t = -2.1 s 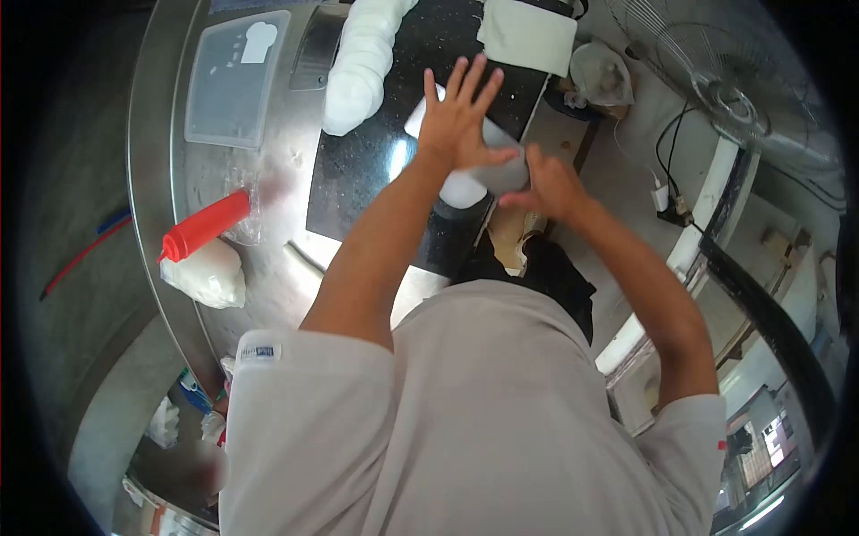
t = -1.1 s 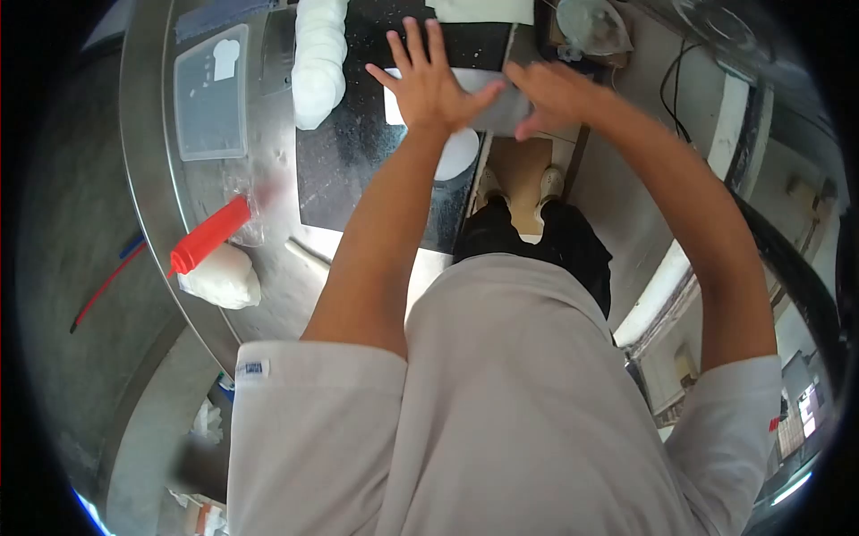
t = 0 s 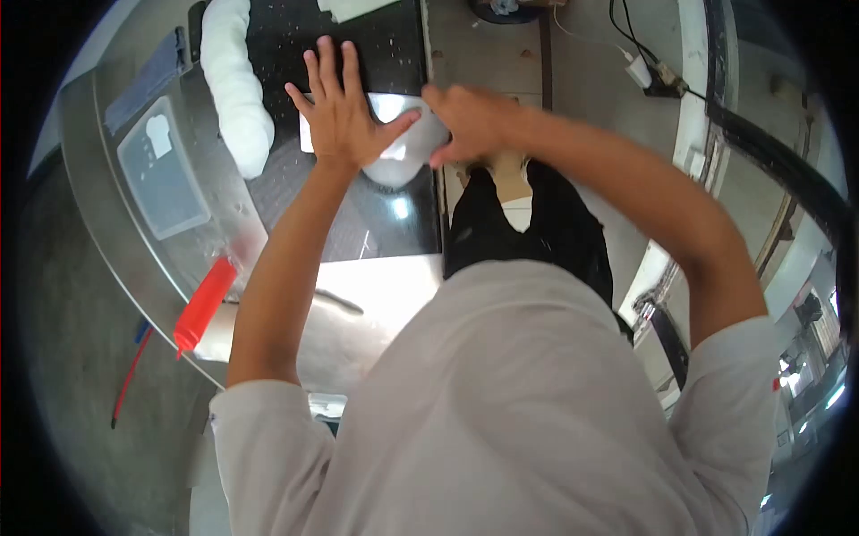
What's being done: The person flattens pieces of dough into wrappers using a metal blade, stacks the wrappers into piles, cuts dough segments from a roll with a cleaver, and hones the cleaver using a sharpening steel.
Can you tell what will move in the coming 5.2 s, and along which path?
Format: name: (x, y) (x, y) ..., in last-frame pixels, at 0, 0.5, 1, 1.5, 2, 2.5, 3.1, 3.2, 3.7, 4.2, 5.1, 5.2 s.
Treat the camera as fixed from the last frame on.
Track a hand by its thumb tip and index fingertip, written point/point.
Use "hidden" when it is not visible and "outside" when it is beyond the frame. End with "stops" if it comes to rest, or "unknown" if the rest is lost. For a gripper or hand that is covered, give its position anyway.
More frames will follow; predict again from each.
cleaver with green handle: (389, 127) (418, 39) (435, 226) (440, 165) (390, 93) (373, 120) (345, 323) (349, 320) (356, 270) (575, 84) outside outside
round white dough wrapper: (395, 158) (395, 158) (383, 162) (253, 169) (247, 158) stops
small white dough piece / wrapper: hidden hidden hidden hidden hidden hidden hidden (342, 339) (328, 331) (388, 178) hidden hidden
left hand: (416, 104)/(345, 35) (390, 90)/(400, 45) (368, 168)/(361, 160) (242, 177)/(240, 176) (232, 168)/(232, 173) (344, 315)/(333, 325) (352, 332)/(343, 334) (350, 332)/(340, 334) (332, 325)/(326, 327) (385, 179)/(363, 163) (425, 116)/(357, 92) (420, 111)/(352, 89)
right hand: (438, 156)/(438, 96) (426, 72)/(425, 37) (485, 244)/(484, 208) (482, 205)/(491, 177) (451, 107)/(458, 76) (428, 128)/(419, 96) (364, 321)/(352, 315) (369, 320)/(356, 313) (400, 292)/(399, 268) (579, 143)/(592, 128) outside outside/(467, 8)

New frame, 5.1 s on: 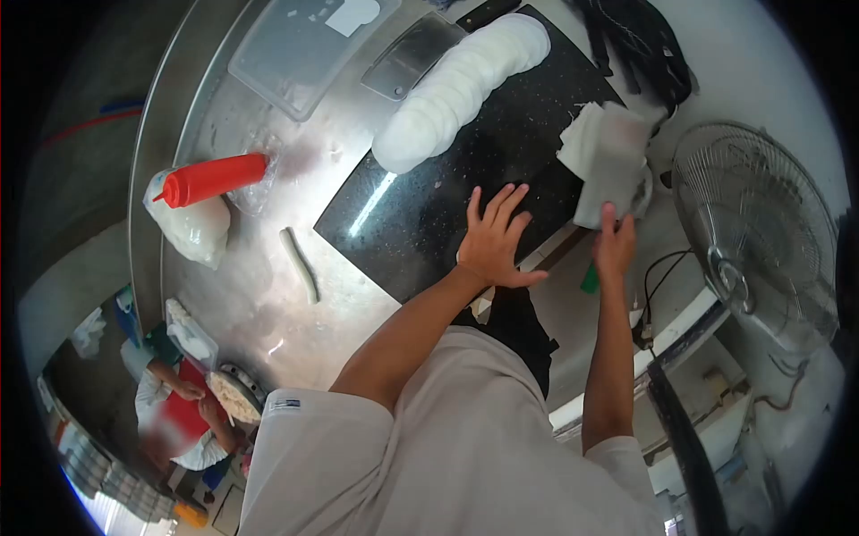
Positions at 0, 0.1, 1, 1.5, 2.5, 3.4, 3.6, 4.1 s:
cleaver with green handle: (612, 174) (640, 209) (502, 276) (510, 266) (534, 257) (550, 247) (534, 235) (591, 199)
left hand: (544, 273)/(528, 218) (545, 269)/(532, 216) (526, 258)/(531, 190) (519, 274)/(559, 211) (548, 265)/(571, 194) (569, 247)/(582, 171) (557, 235)/(576, 158) (568, 215)/(605, 165)
right hand: (612, 208)/(612, 216) (627, 239)/(618, 248) (501, 308)/(534, 281) (492, 306)/(530, 282) (527, 300)/(560, 262) (545, 286)/(573, 251) (531, 280)/(561, 242) (576, 218)/(596, 198)

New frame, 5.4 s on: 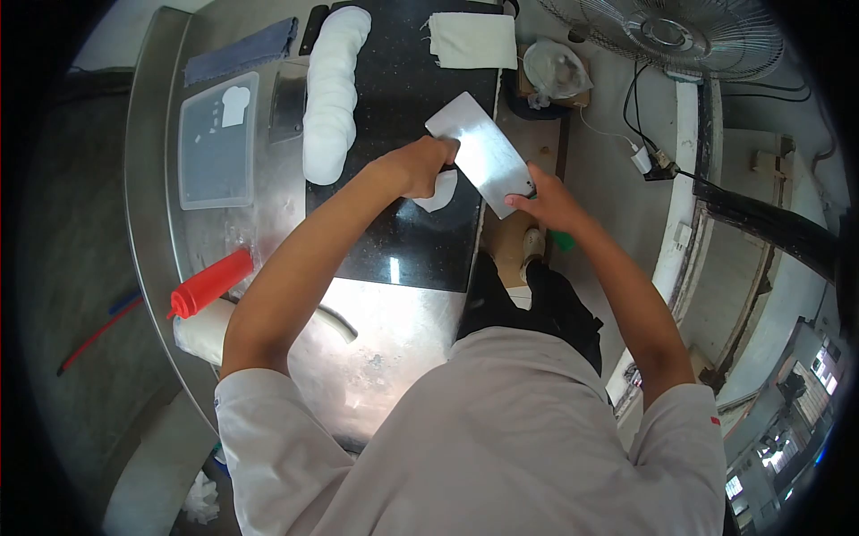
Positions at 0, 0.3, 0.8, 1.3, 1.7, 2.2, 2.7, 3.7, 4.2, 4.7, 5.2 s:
cleaver with green handle: (485, 158) (487, 157) (479, 137) (465, 122) (430, 103) (420, 110) stops
small white dough piece / wrapper: (436, 189) (434, 187) (431, 184) (422, 181) (418, 167) (453, 145) (484, 207) (509, 256) (518, 250) (517, 258) (531, 269)
left hand: (425, 187)/(440, 171) (416, 182)/(425, 169) (416, 178)/(417, 165) (404, 177)/(410, 158) (410, 190)/(405, 173) (434, 177)/(443, 172) (447, 233)/(447, 218) (467, 270)/(461, 274) (477, 275)/(468, 267) (471, 274)/(470, 271) (485, 275)/(481, 263)
right hand: (506, 201)/(520, 176) (506, 199)/(519, 179) (498, 178)/(517, 157) (493, 157)/(504, 132) (475, 141)/(478, 102) (464, 152)/(465, 110) (488, 198)/(449, 151) (512, 270)/(528, 200) (524, 265)/(543, 201) (524, 280)/(548, 217) (535, 281)/(547, 214)

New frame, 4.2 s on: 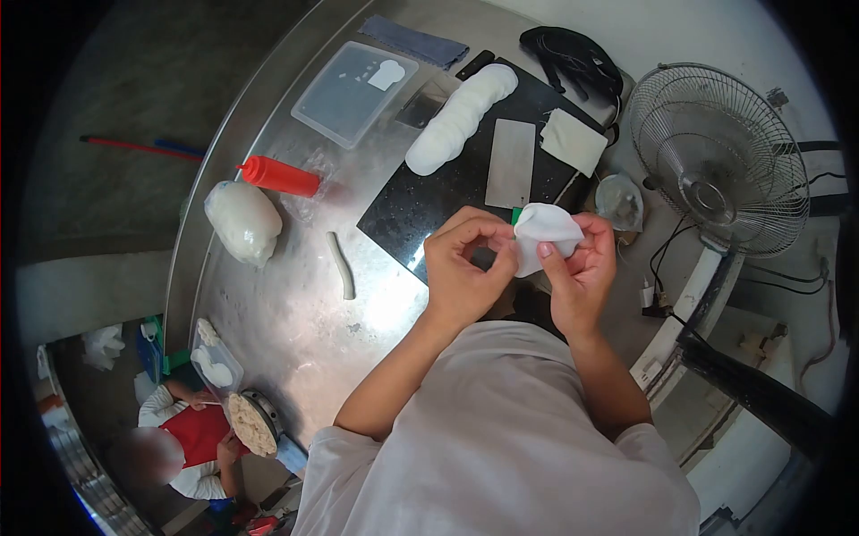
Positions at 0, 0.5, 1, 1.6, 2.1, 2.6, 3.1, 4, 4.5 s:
small white dough piece / wrapper: (544, 236) (541, 241) (545, 251) (554, 249) (553, 246) (554, 242) (547, 240) (531, 250) (479, 265)
left hand: (513, 241)/(512, 233) (510, 240)/(511, 238) (519, 240)/(519, 237) (531, 239)/(530, 232) (534, 249)/(529, 212) (523, 254)/(523, 209) (510, 231)/(520, 208) (511, 246)/(513, 220) (447, 210)/(473, 237)
right hand: (543, 246)/(568, 218) (539, 254)/(568, 226) (545, 259)/(567, 227) (561, 247)/(577, 216) (560, 244)/(578, 214) (563, 241)/(581, 211) (556, 240)/(572, 210) (551, 244)/(564, 219) (511, 230)/(529, 211)

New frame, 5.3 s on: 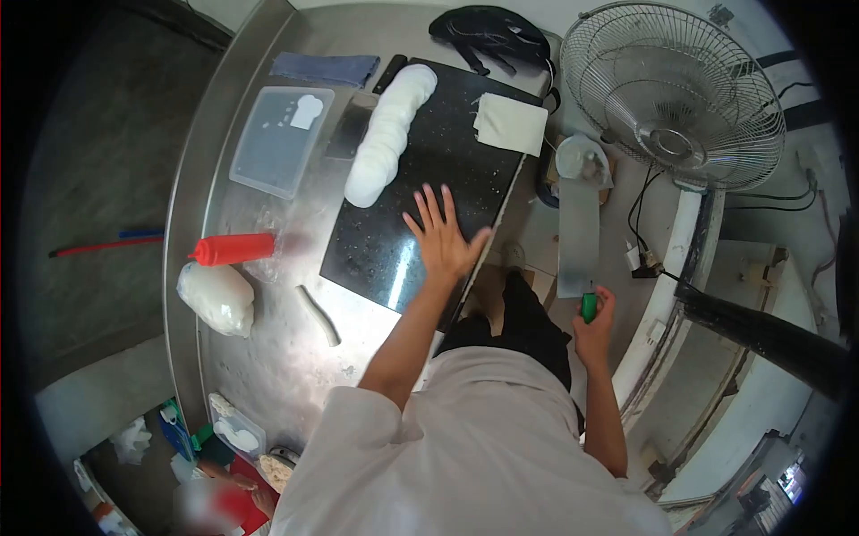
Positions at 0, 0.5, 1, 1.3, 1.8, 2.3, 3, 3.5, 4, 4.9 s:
cleaver with green handle: (578, 244) (587, 247) (586, 259) (581, 277) (571, 273) (582, 241) (581, 204) (516, 112) (537, 161) (462, 243)
left hand: (482, 223)/(438, 187) (481, 200)/(442, 165) (453, 277)/(458, 244) (498, 257)/(476, 200) (459, 248)/(450, 235) (449, 264)/(455, 251) (484, 212)/(442, 176) (491, 219)/(446, 185) (451, 188)/(419, 173) (475, 228)/(447, 178)
right hand: (576, 315)/(593, 288) (584, 320)/(599, 294) (577, 331)/(594, 304) (571, 346)/(588, 321) (568, 324)/(571, 319) (581, 293)/(587, 286) (584, 246)/(582, 256) (531, 152)/(544, 159) (551, 202)/(553, 221) (483, 275)/(501, 248)

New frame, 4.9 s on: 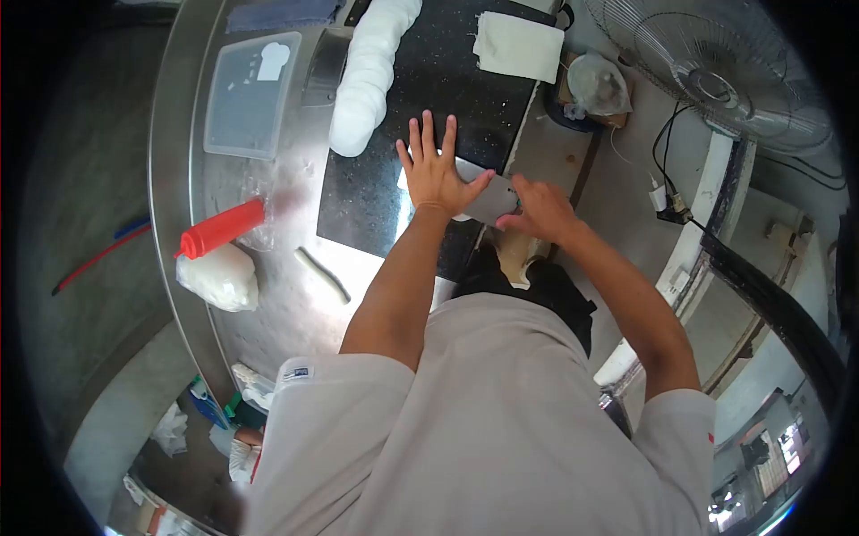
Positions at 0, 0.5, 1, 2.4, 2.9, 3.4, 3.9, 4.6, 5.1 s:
cleaver with green handle: (472, 190) (477, 174) (484, 166) (496, 151) (497, 143) (480, 166) (478, 150) (492, 213) (508, 271)
small white dough piece / wrapper: (465, 198) (465, 198) (465, 198) (465, 198) (465, 198) (465, 198) (465, 198) (459, 207) (419, 147)
left hand: (486, 171)/(448, 116) (499, 158)/(473, 93) (508, 159)/(498, 89) (517, 139)/(478, 78) (518, 131)/(476, 73) (510, 150)/(487, 81) (504, 146)/(487, 76) (457, 194)/(475, 190) (401, 150)/(403, 138)
right hand: (499, 223)/(518, 191) (492, 216)/(516, 181) (494, 213)/(522, 175) (526, 190)/(535, 146) (527, 182)/(532, 133) (501, 197)/(517, 154) (496, 193)/(513, 154) (492, 248)/(504, 221) (525, 311)/(535, 293)

